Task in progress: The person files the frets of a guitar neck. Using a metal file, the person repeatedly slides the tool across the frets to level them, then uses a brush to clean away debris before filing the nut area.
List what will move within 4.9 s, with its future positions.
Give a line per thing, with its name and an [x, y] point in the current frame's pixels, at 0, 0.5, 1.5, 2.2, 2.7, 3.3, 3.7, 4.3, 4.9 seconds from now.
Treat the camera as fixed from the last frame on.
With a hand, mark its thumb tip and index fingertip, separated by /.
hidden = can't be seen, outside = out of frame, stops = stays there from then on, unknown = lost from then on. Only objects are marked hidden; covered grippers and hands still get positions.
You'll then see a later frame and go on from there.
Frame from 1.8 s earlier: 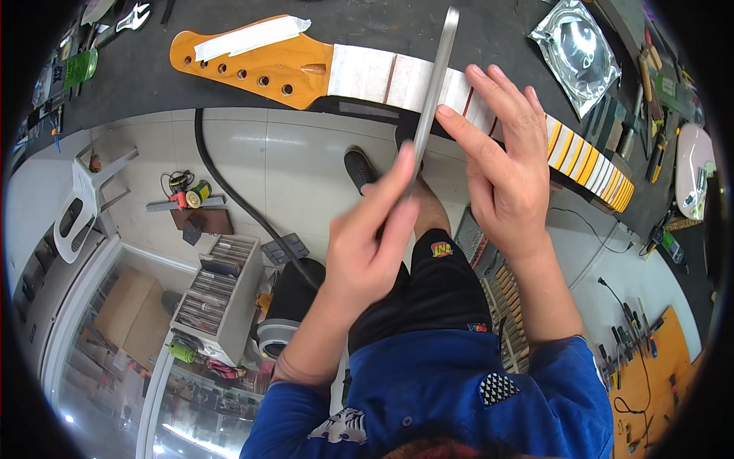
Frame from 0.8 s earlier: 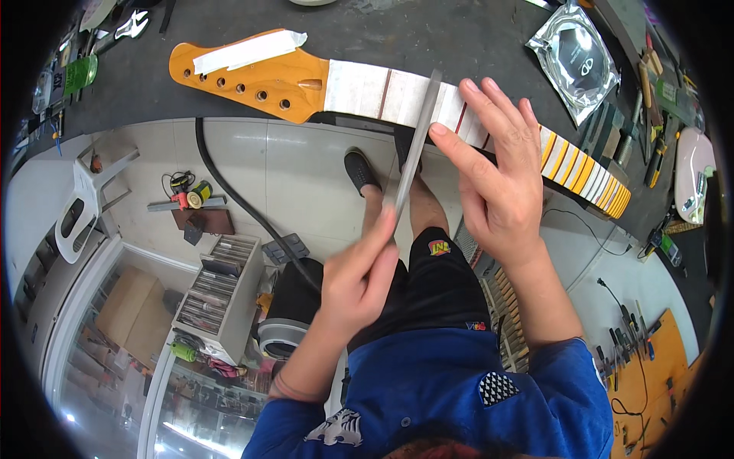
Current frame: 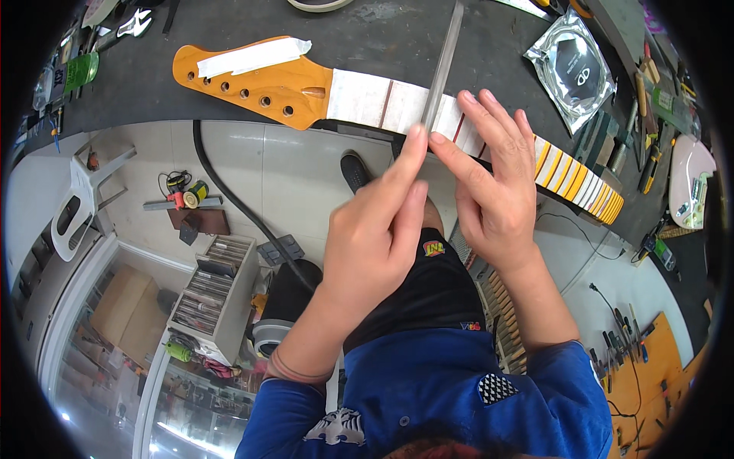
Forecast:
metal file: [434, 101] [430, 112] [415, 157] [425, 123] [376, 199] [414, 168] [406, 200] [422, 140] [436, 96]
left hand: [408, 205]/[409, 145] [411, 209]/[410, 153] [397, 237]/[396, 196] [401, 213]/[405, 164] [363, 267]/[357, 232] [390, 250]/[387, 207] [387, 255]/[387, 216] [400, 232]/[402, 183] [416, 200]/[416, 139]

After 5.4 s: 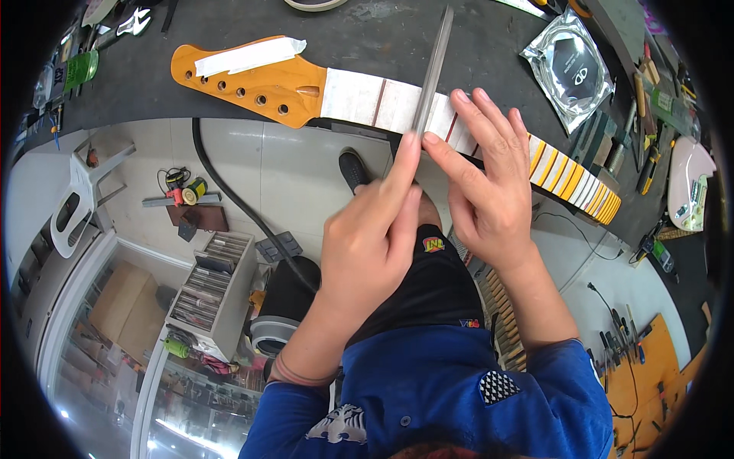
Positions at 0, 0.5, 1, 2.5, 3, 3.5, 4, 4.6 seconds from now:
metal file: [424, 106] [427, 80] [401, 186] [400, 190] [397, 189] [404, 172] [403, 175] [424, 104]
left hand: [410, 204]/[408, 144] [417, 176]/[416, 115] [380, 258]/[387, 230] [385, 257]/[388, 226] [380, 256]/[385, 223] [386, 247]/[391, 210] [381, 247]/[386, 216] [400, 202]/[408, 156]

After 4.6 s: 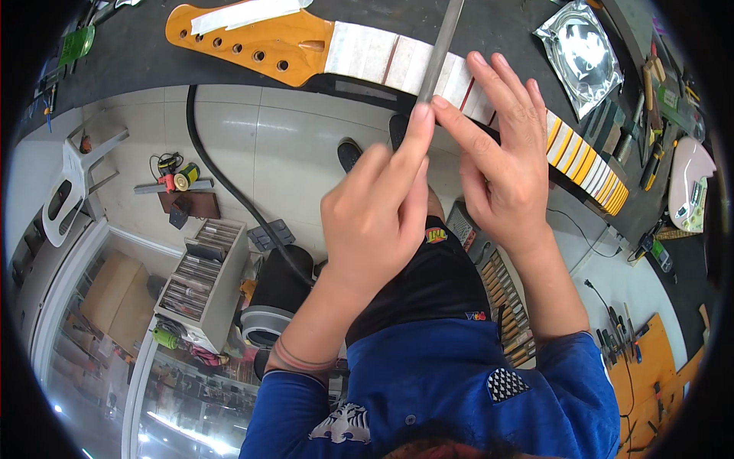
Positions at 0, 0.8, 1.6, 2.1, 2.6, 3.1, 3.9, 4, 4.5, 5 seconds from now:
metal file: [434, 75] [415, 119] [398, 173] [402, 161] [400, 167] [395, 186] [410, 144] [404, 160] [395, 190] [410, 147]
left hand: [404, 180]/[416, 127] [393, 209]/[402, 166] [378, 243]/[382, 216] [384, 232]/[387, 196] [378, 234]/[381, 198] [375, 254]/[378, 226] [383, 223]/[389, 184] [382, 224]/[387, 186] [376, 256]/[379, 229] [388, 227]/[392, 191]
right hand: [469, 144]/[432, 103] [479, 145]/[431, 102] stops

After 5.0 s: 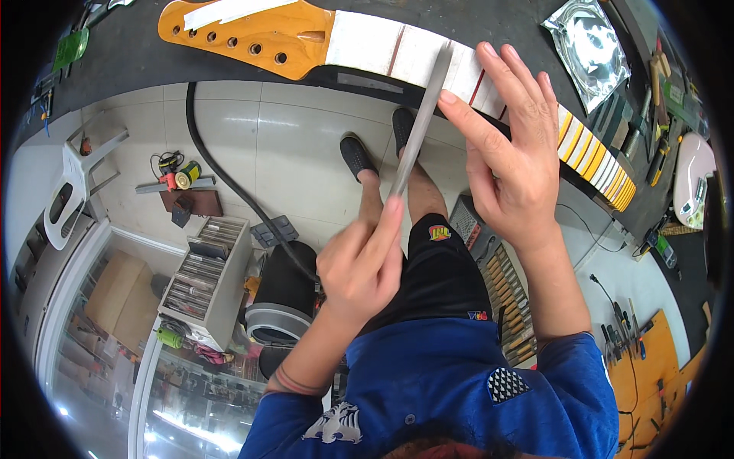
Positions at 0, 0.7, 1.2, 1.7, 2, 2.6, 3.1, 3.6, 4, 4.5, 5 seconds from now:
metal file: [416, 140] [440, 73] [449, 39] [419, 95] [418, 140] [447, 62] [448, 50] [441, 73] [393, 173] [446, 61] [457, 38]
left hand: [393, 224]/[399, 187] [413, 180]/[425, 124] [424, 140]/[428, 73] [399, 189]/[387, 129] [391, 224]/[391, 175] [416, 170]/[423, 107] [418, 167]/[427, 104] [413, 182]/[421, 126] [373, 251]/[369, 215] [422, 175]/[427, 111] [425, 155]/[436, 86]

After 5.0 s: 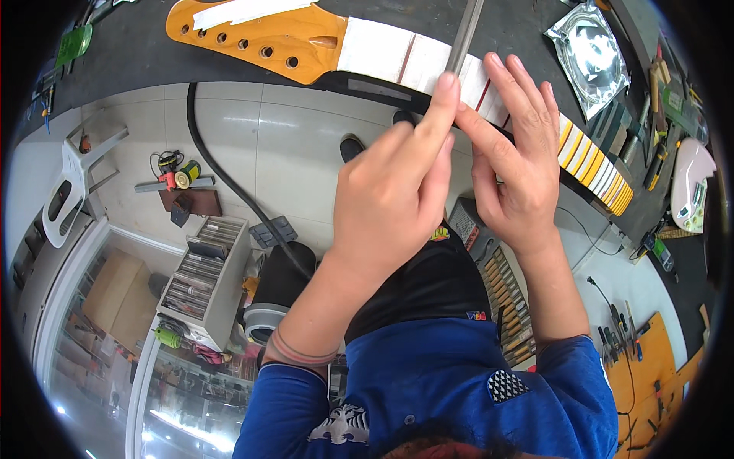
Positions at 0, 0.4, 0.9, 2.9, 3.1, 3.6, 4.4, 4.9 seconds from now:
metal file: [460, 48] [451, 55] [398, 176] [430, 106] [446, 65] [351, 196] [277, 345] [264, 316]
left hand: [427, 161]/[439, 96] [425, 166]/[436, 100] [383, 252]/[381, 221] [404, 213]/[412, 160] [418, 177]/[427, 115] [344, 271]/[333, 245] [239, 354]/[229, 349] [201, 340]/[210, 337]

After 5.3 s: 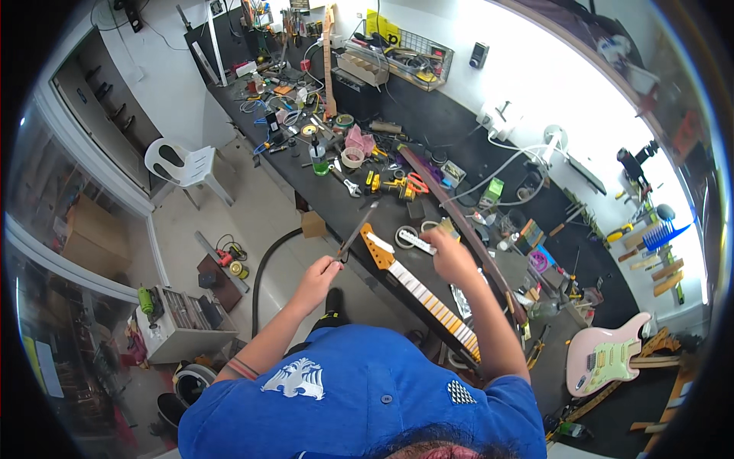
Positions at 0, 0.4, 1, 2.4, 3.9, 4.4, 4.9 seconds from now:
metal file: [354, 234] [337, 202] [337, 168] [346, 164] [366, 206] [391, 201] [435, 275]
small wire brush: hidden hidden hidden [416, 55] [391, 222] [415, 234] [502, 361]
left hand: [338, 263]/[341, 269] [328, 221]/[328, 230] [319, 181]/[322, 183] [328, 179]/[334, 186] [348, 222]/[360, 216] [359, 218]/[372, 215] [421, 261]/[425, 258]
right hand: [438, 247]/[426, 238] [430, 105]/[429, 103] [420, 68]/[418, 65] [410, 62]/[421, 59] [393, 228]/[394, 225] [420, 244]/[422, 243] [500, 364]/[503, 360]

